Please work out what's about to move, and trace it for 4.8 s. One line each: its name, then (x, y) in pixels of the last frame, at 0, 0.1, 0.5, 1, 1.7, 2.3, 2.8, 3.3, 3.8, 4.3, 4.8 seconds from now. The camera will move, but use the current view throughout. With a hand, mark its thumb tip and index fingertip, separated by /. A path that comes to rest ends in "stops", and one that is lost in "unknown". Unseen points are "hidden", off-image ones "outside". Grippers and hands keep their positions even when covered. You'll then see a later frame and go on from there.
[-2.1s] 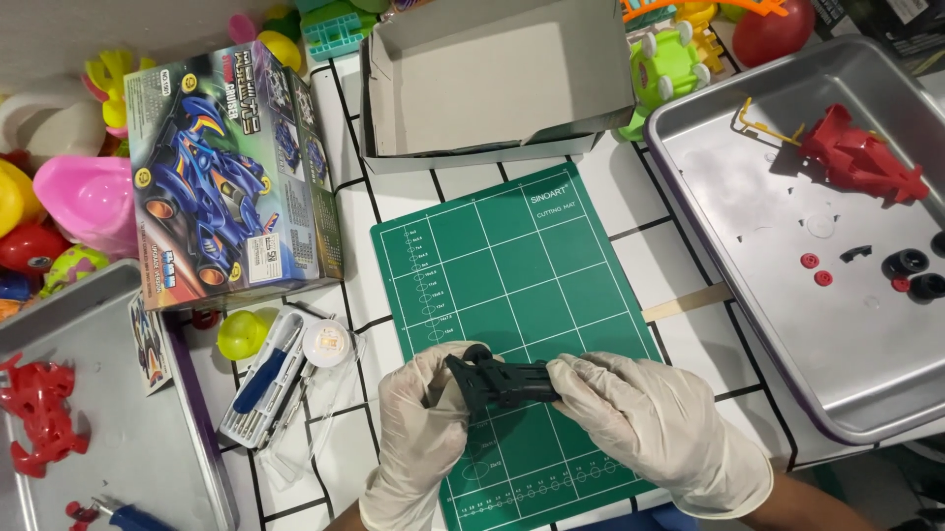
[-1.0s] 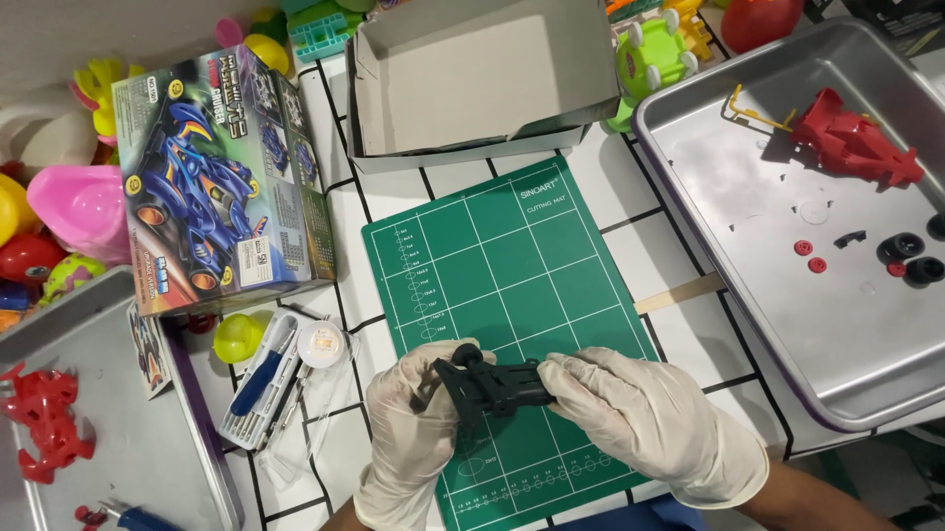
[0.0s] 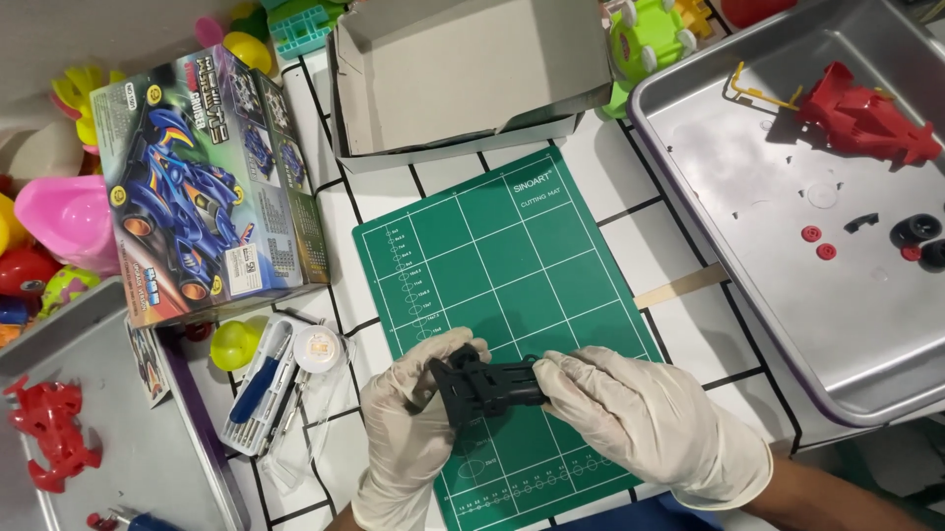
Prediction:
black toy car chassis: (511, 386) (509, 385) (511, 388) (510, 399) (508, 406) (506, 403) (505, 404) (509, 405) (511, 402) (515, 392) (536, 366)
black toy wheel: (464, 358) (465, 355) (467, 358) (458, 364) (458, 371) (457, 371) (457, 367) (460, 377) (457, 371) (461, 368) (469, 378)
left hand: (437, 362)/(457, 339) (462, 369)/(461, 324) (471, 367)/(465, 335) (430, 396)/(464, 329) (438, 378)/(473, 363) (432, 386)/(474, 363) (411, 399)/(474, 360) (427, 397)/(470, 375) (426, 397)/(473, 358) (443, 388)/(471, 357) (490, 393)/(460, 366)
right hand: (550, 396)/(544, 367) (550, 396)/(544, 371) (551, 405)/(547, 373) (549, 418)/(544, 381) (550, 422)/(548, 387) (549, 418)/(544, 381) (552, 420)/(545, 385) (551, 415)/(544, 378) (551, 413)/(544, 378) (553, 399)/(553, 370) (564, 350)/(551, 352)

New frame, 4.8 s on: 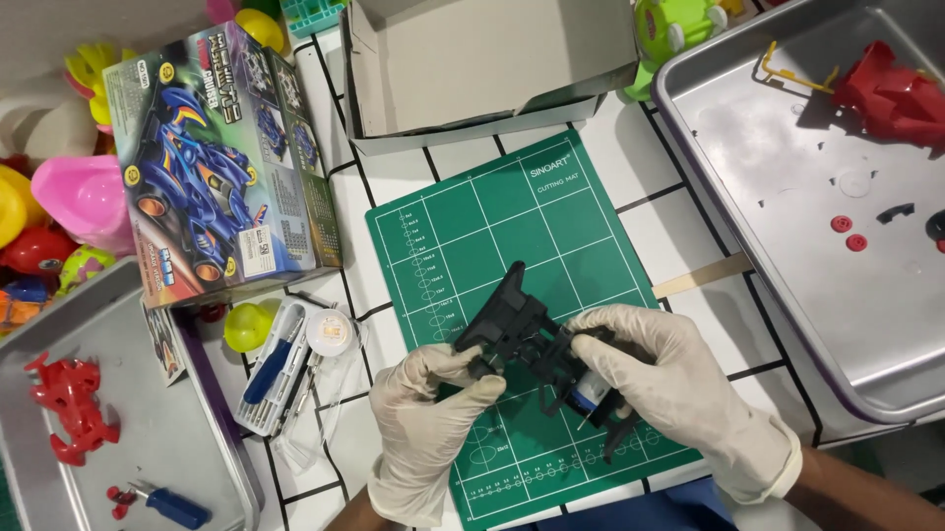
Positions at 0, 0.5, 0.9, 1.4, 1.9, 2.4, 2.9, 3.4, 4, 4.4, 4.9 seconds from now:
black toy car chassis: (549, 358) (544, 347) (547, 348) (536, 349) (507, 294) (503, 314) (520, 297) (563, 296) (579, 296) (548, 279) (502, 273)
black toy wheel: (481, 369) (480, 373) (478, 377) (476, 381) (530, 378) (566, 349) (581, 328) (581, 332) (581, 336) (580, 339) hidden
left hand: (503, 384)/(473, 357) (477, 354)/(471, 343) (482, 351)/(479, 342) (476, 336)/(496, 318) (487, 363)/(488, 319) (513, 385)/(506, 334) (527, 371)/(492, 313) (540, 343)/(487, 299) (552, 357)/(502, 299) (517, 327)/(530, 313) (474, 296)/(464, 269)
right hand: (579, 343)/(565, 345) (574, 338)/(564, 326) (575, 343)/(564, 338) (586, 340)/(587, 282) (536, 398)/(549, 366) (572, 369)/(569, 330) (587, 344)/(584, 310) (599, 333)/(599, 293) (610, 347)/(603, 319) (582, 356)/(583, 331) (905, 285)/(915, 244)

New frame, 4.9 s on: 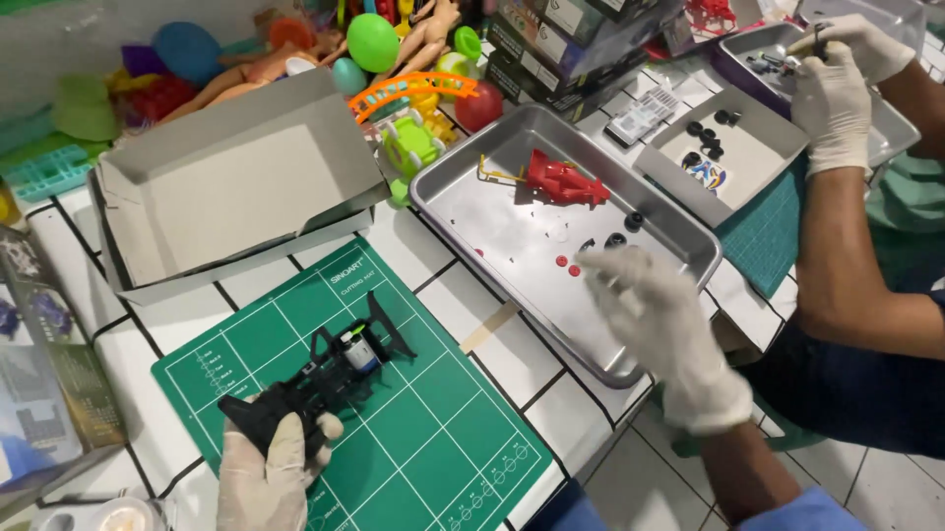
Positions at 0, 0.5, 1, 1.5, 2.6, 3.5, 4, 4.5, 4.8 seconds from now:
black toy car chassis: (317, 383) (378, 410) (380, 433) (385, 428) (377, 430) (375, 429) (356, 441) stops
black toy wheel: (614, 242) (597, 216) (340, 376) (342, 383) (336, 390) (332, 393) (327, 398) stops
left hand: (292, 418)/(275, 395) (329, 440)/(338, 405) (340, 455)/(354, 418) (341, 452)/(355, 416) (336, 453)/(351, 425) (335, 449)/(351, 428) (328, 454)/(337, 418) stops
right hand: (586, 287)/(576, 260) (573, 229)/(570, 202) (330, 403)/(311, 375) (332, 403)/(318, 383) (319, 399)/(306, 402) (311, 410)/(306, 397) (343, 526)/(288, 413) (352, 496)/(293, 408) (351, 500)/(295, 410)

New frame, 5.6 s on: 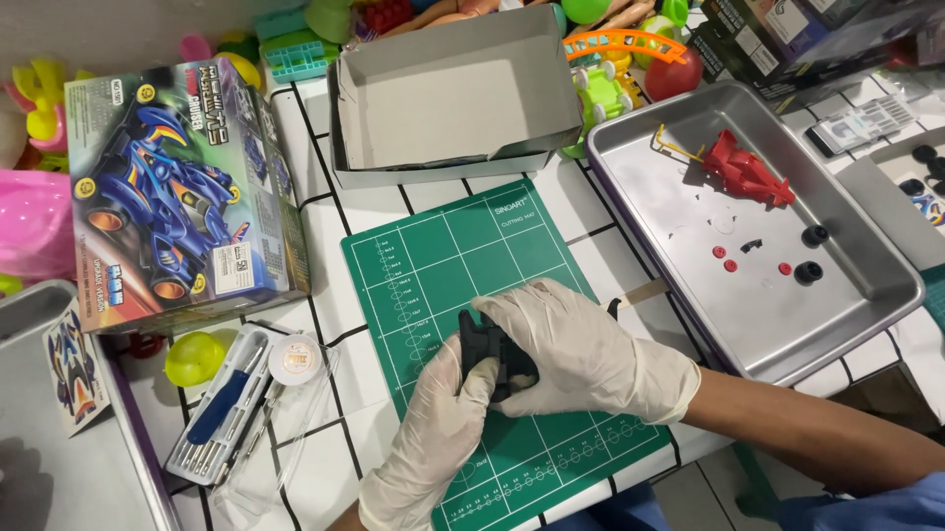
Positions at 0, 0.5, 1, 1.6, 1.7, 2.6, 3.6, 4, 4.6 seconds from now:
black toy car chassis: (511, 355) (514, 360) (521, 342) (491, 337) (485, 338) (500, 346) (507, 346) (514, 371) (538, 387)
black toy wheel: hidden hidden hidden hidden hidden hidden hidden (501, 425) (549, 445)
black toy wheel: (489, 317) (492, 321) (483, 308) (457, 298) (452, 301) hidden hidden hidden hidden
left hand: (490, 358)/(505, 332) (496, 366)/(513, 348) (480, 353)/(493, 328) (456, 334)/(457, 320) (448, 342)/(443, 321) (545, 405)/(517, 311) (554, 362)/(521, 307) (523, 347)/(492, 309) (545, 367)/(539, 333)
right hand: (494, 394)/(477, 304) (496, 395)/(482, 306) (536, 423)/(548, 241) (797, 271)/(791, 227) (795, 270)/(786, 227) (767, 276)/(766, 240) (555, 383)/(572, 368) (567, 369)/(568, 360) (579, 367)/(590, 360)

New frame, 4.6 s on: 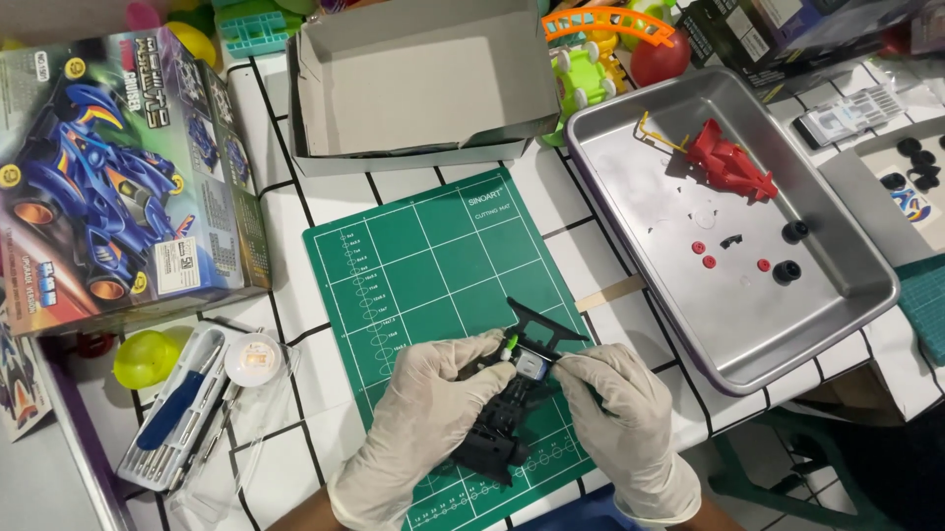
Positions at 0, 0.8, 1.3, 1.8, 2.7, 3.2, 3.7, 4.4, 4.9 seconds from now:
black toy car chassis: (509, 392) (484, 348) (504, 366) stops
black toy wheel: (518, 453) (537, 380) (561, 387) (559, 389) (556, 387) (552, 394) hidden hidden hidden
black toy wheel: hidden (472, 413) (498, 425) (499, 430) stops
black toy wheel: (786, 271) (797, 265) (548, 302) (520, 302) (518, 299) (514, 304) (521, 305) (527, 306) (519, 307)
left hand: (516, 372)/(513, 335) (457, 328)/(452, 300) (455, 342)/(475, 324) (453, 354)/(447, 327) (452, 352)/(454, 328) (454, 353)/(469, 365) (457, 350)/(448, 328) (454, 348)/(456, 344) (434, 351)/(438, 370)
right hand: (552, 371)/(564, 365) (792, 265)/(781, 255) (548, 320)/(549, 284) (533, 304)/(519, 281) (527, 315)/(510, 286) (521, 324)/(509, 291) (523, 325)/(519, 294) (528, 326)/(530, 306) (521, 326)/(520, 308)

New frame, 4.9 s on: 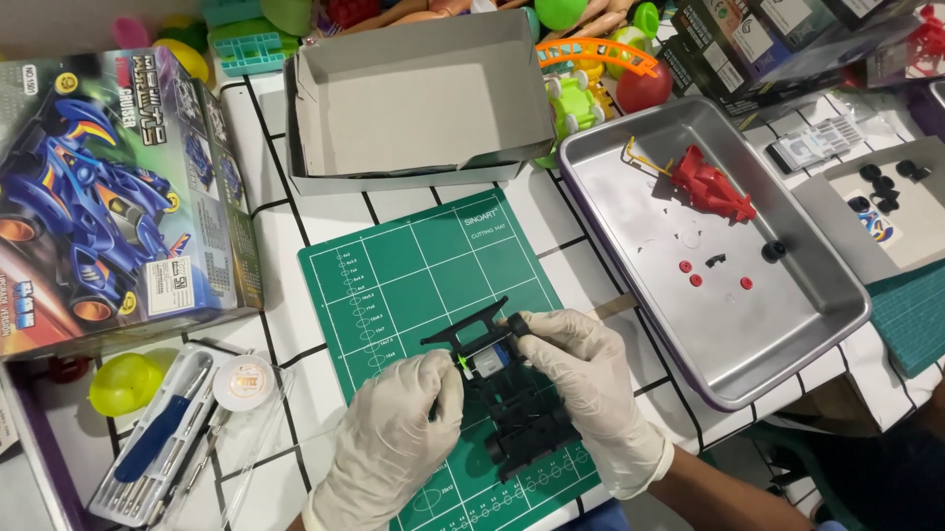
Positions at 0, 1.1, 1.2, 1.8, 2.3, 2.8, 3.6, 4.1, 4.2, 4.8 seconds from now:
left hand: (434, 369)/(440, 389) (419, 388)/(426, 409) (420, 390)/(424, 410) (431, 387)/(435, 406) (441, 387)/(423, 415) (418, 389)/(433, 400) (440, 385)/(438, 405) (444, 380)/(441, 395) (434, 381)/(430, 408) (431, 386)/(443, 402)
right hand: (523, 344)/(520, 326) (511, 352)/(511, 342) (510, 351)/(510, 339) (508, 352)/(511, 345) (516, 346)/(513, 333) (525, 346)/(522, 338) stops

